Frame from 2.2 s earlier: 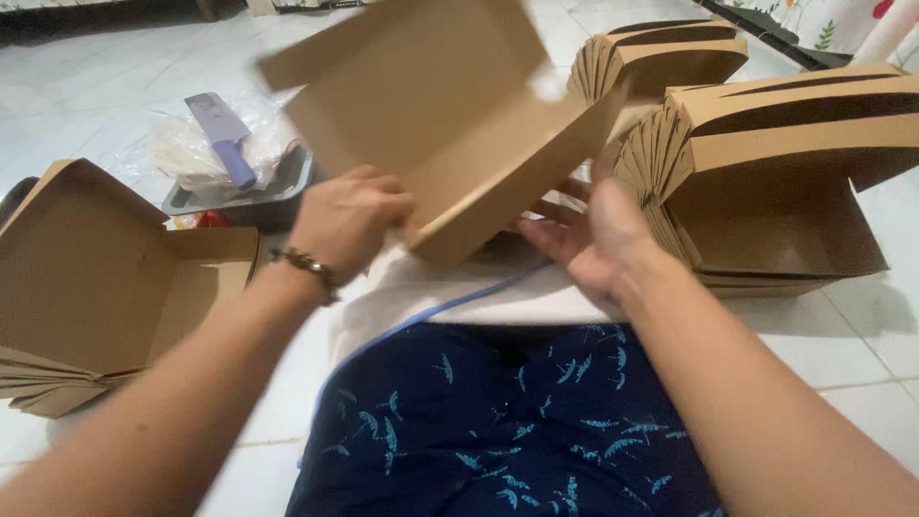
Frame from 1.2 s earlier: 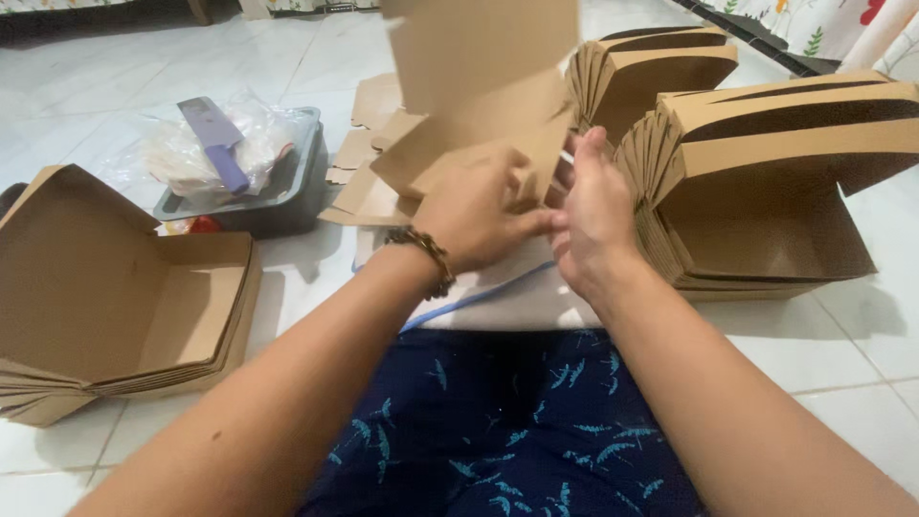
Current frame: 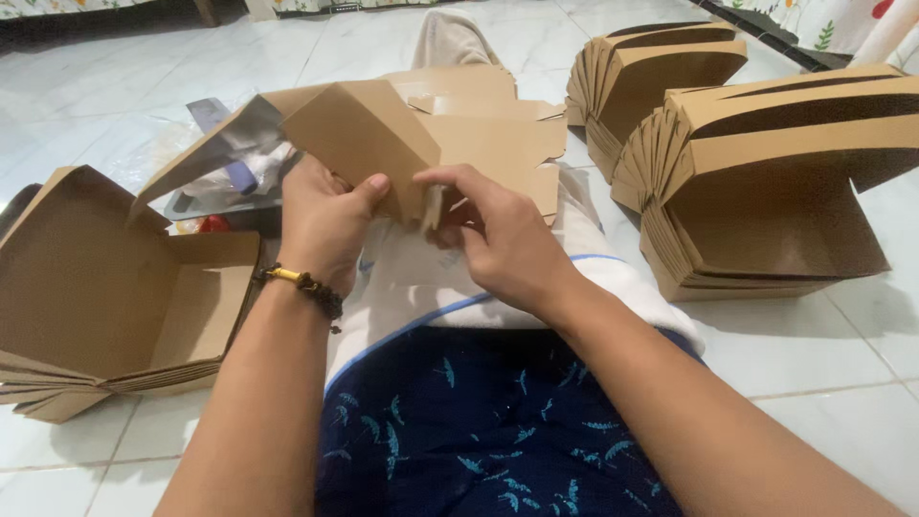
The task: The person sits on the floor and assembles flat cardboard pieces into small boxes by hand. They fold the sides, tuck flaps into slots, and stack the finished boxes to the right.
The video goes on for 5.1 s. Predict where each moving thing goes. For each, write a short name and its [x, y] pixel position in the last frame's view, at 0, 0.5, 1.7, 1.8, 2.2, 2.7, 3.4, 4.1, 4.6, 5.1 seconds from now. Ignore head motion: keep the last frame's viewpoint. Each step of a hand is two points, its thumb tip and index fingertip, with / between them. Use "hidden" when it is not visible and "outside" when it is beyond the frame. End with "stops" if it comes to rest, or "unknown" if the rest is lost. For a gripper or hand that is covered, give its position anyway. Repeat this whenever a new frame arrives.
brown cardboard box with hinged lid: [345, 144] [357, 157] [407, 146] [405, 143] [418, 139] [414, 141] [402, 111] [498, 144] [421, 145] [413, 147]
left hand: [384, 175]/[373, 143] [422, 188]/[417, 177] [436, 174]/[434, 171] [439, 168]/[440, 168] [445, 173]/[445, 179] [442, 164]/[448, 172] [478, 190]/[485, 179] [484, 226]/[480, 230] [501, 179]/[485, 204] [491, 161]/[481, 156]
right hand: [465, 229]/[422, 182] [445, 187]/[451, 183] [475, 176]/[471, 168] [480, 169]/[479, 164] [472, 182]/[486, 179] [501, 164]/[479, 223] [504, 170]/[508, 175] [550, 204]/[534, 207] [567, 162]/[524, 165] [509, 178]/[513, 161]

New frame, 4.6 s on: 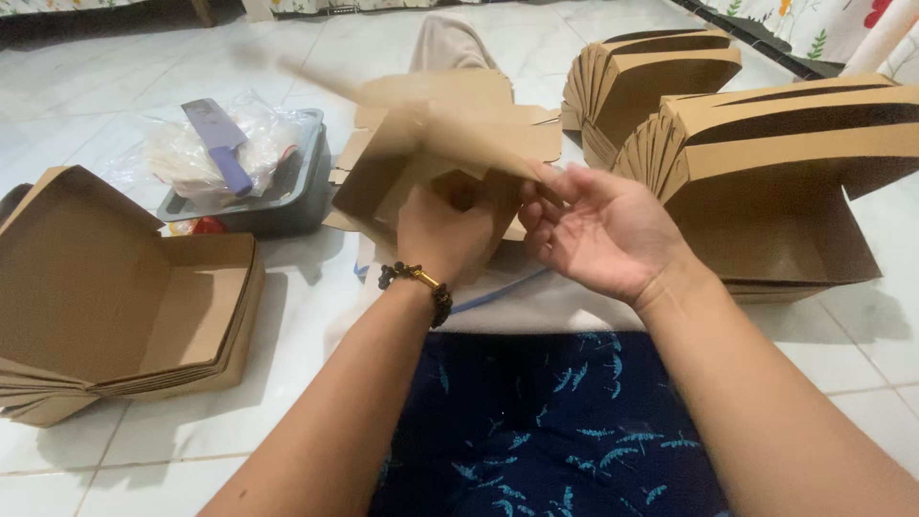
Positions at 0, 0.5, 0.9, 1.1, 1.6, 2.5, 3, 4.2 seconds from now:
brown cardboard box with hinged lid: [424, 151] [415, 152] [421, 151] [434, 152] [440, 167] [501, 126] [488, 159] [516, 307]
left hand: [503, 185]/[486, 210] [493, 167]/[483, 163] [470, 171]/[459, 164] [456, 163]/[452, 142] [455, 178]/[449, 151] [370, 131]/[363, 138] [385, 174]/[426, 183] [452, 246]/[452, 230]
right hand: [569, 170]/[526, 172] [511, 185]/[515, 168] [498, 169]/[510, 170] [500, 167]/[516, 177] [478, 157]/[448, 133] [621, 106]/[601, 101] [593, 152]/[558, 169] [536, 230]/[527, 172]

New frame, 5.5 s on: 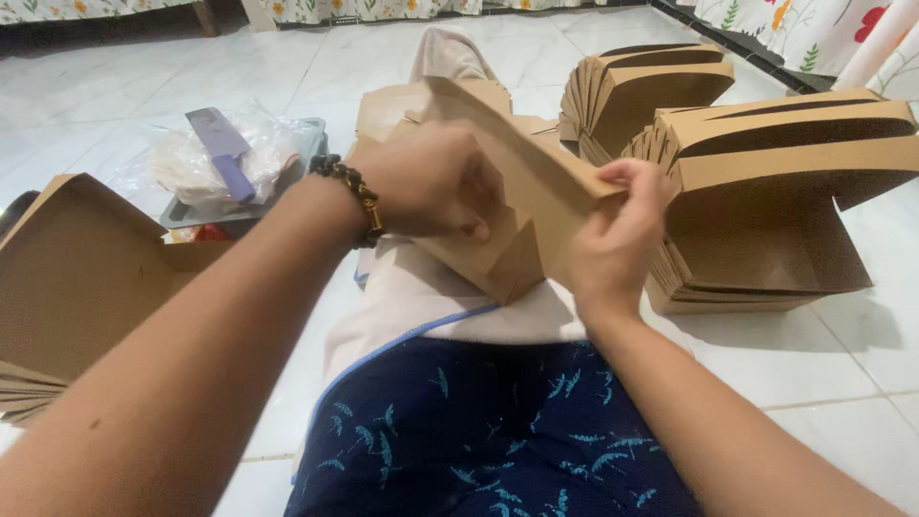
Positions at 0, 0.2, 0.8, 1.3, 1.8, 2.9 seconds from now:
brown cardboard box with hinged lid: [517, 208] [468, 186] [406, 184] [401, 182] [390, 188] [377, 192]
left hand: [487, 234]/[493, 210] [546, 215]/[496, 231] [523, 164]/[506, 168] [498, 170]/[484, 169] [497, 170]/[496, 167] [489, 175]/[488, 165]
right hand: [609, 206]/[613, 177] [574, 216]/[568, 188] [539, 198]/[541, 165] [542, 172]/[543, 168] [523, 167]/[524, 168] [511, 186]/[515, 179]

